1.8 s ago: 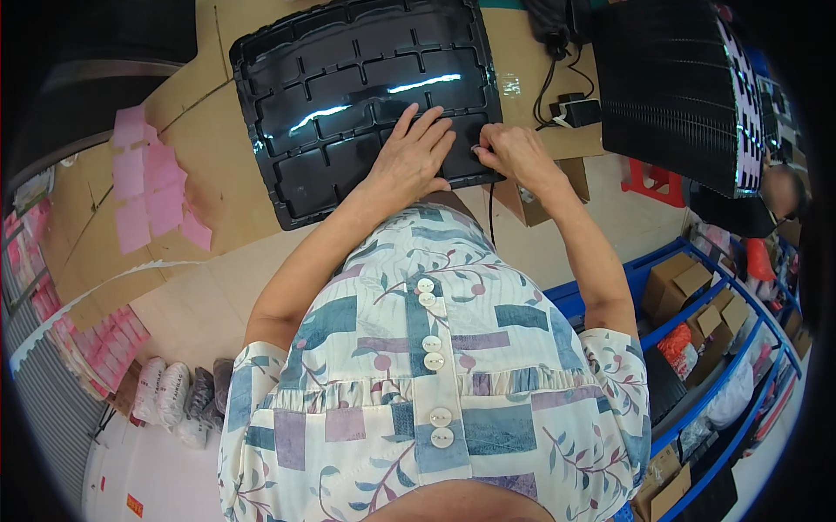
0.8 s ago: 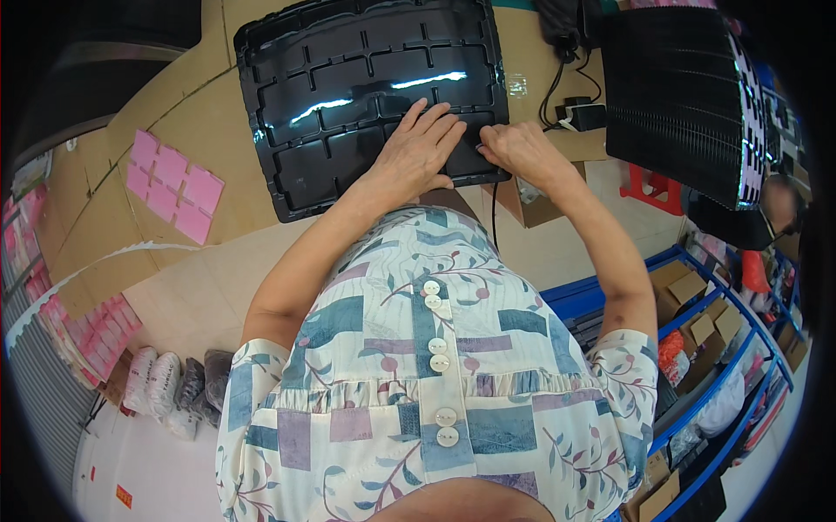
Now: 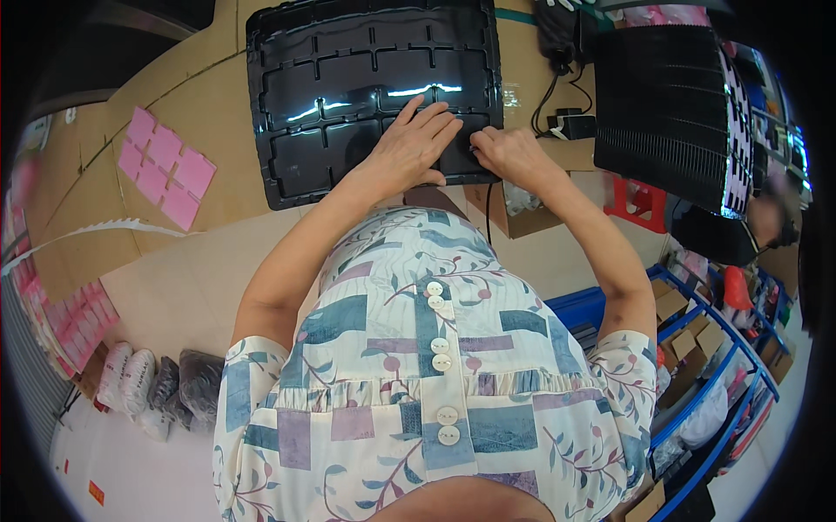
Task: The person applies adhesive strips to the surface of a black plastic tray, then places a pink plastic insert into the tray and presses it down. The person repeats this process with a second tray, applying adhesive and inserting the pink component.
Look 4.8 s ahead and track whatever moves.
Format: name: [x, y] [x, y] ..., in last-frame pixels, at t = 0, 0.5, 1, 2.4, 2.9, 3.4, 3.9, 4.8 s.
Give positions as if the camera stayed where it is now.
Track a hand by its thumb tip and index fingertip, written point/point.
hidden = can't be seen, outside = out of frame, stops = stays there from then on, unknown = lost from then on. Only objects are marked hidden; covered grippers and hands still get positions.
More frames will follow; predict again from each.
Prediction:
small pink slotted sheet: [166, 168] [166, 168] [166, 168] [166, 168] [165, 169] [291, 94] [533, 210] [516, 176]
left hand: [438, 178]/[460, 123] [439, 179]/[462, 125] [438, 179]/[462, 125] [448, 181]/[469, 130] [176, 158]/[159, 162] [348, 138]/[357, 98] [397, 172]/[416, 149] [209, 100]/[206, 99]
right hand: [481, 150]/[486, 146] [483, 149]/[485, 146] [483, 150]/[484, 150] [503, 131]/[504, 136] [408, 146]/[404, 152] [374, 117]/[363, 100] [545, 228]/[538, 232] [526, 188]/[520, 192]

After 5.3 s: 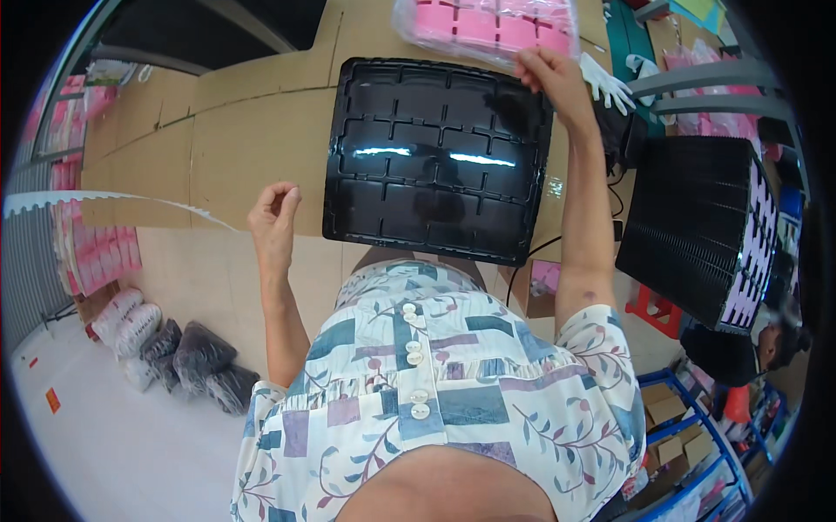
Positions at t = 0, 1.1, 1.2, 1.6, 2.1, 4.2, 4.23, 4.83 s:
long white notched adhesive strip: [104, 196] [253, 151] [255, 150] [243, 162] [258, 164] [152, 197] stops
small white adhesive tab: hidden hidden hidden hidden [320, 199] [504, 230] [504, 229] hidden
left hand: [294, 189]/[296, 189] [343, 231]/[309, 193] [347, 236]/[313, 195] [312, 206]/[314, 191] [316, 204]/[318, 202] [340, 220]/[318, 193] stops
right hand: [523, 59]/[514, 67] [320, 199]/[321, 194] [323, 200]/[323, 197] [331, 200]/[331, 200] [326, 208]/[326, 207] [513, 225]/[515, 224] [512, 225]/[515, 223] [503, 243]/[507, 242]

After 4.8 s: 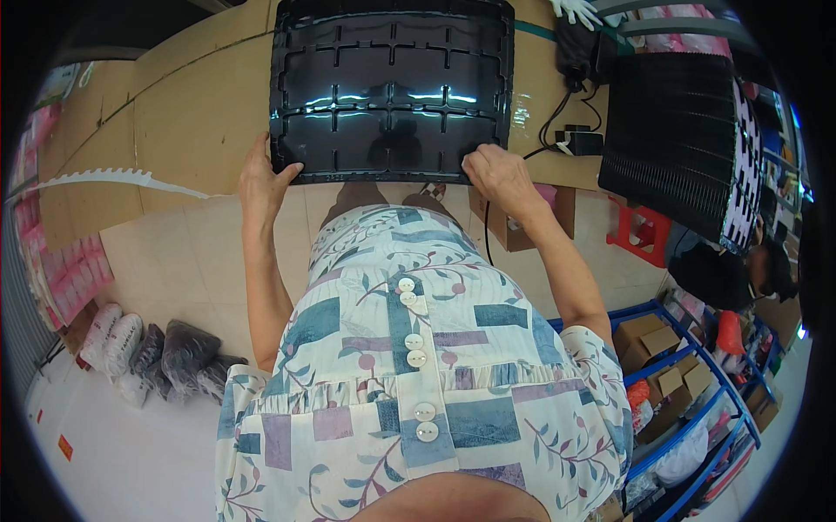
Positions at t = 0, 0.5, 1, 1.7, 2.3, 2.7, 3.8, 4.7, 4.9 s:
large pink insert with cross slots: hidden hidden hidden outside outside outside [399, 48] [393, 82] [393, 83]
left hand: [297, 167]/[267, 137] [314, 101]/[297, 79] outside outside outside outside [297, 104]/[293, 100] [296, 152]/[290, 159] [296, 151]/[290, 159]
right hand: [474, 165]/[479, 164] [559, 216]/[561, 212] outside outside outside outside [480, 108]/[488, 94] [489, 151]/[509, 135] [487, 150]/[505, 138]

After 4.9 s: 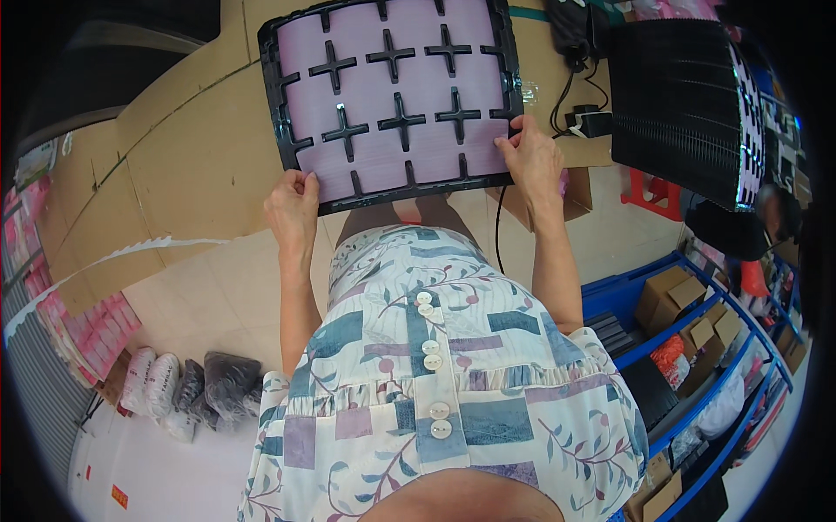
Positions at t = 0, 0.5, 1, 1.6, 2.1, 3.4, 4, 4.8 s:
black plastic tray: [396, 91] [396, 91] [402, 90] [404, 89] [406, 87] [404, 91] [404, 91] [414, 92]
large pink insert with cross slots: [396, 89] [399, 89] [404, 88] [406, 88] [408, 85] [408, 93] [403, 92] [420, 91]
left hand: [311, 175]/[307, 183] [315, 174]/[309, 184] [319, 173]/[312, 178] [321, 172]/[316, 179] [321, 174]/[315, 172] [357, 78]/[325, 43] [342, 61]/[318, 39] [317, 132]/[303, 113]
right hand: [502, 141]/[517, 126] [506, 140]/[520, 128] [509, 141]/[523, 130] [511, 141]/[524, 129] [514, 141]/[531, 134] [470, 57]/[483, 23] [478, 47]/[478, 24] [532, 115]/[531, 110]

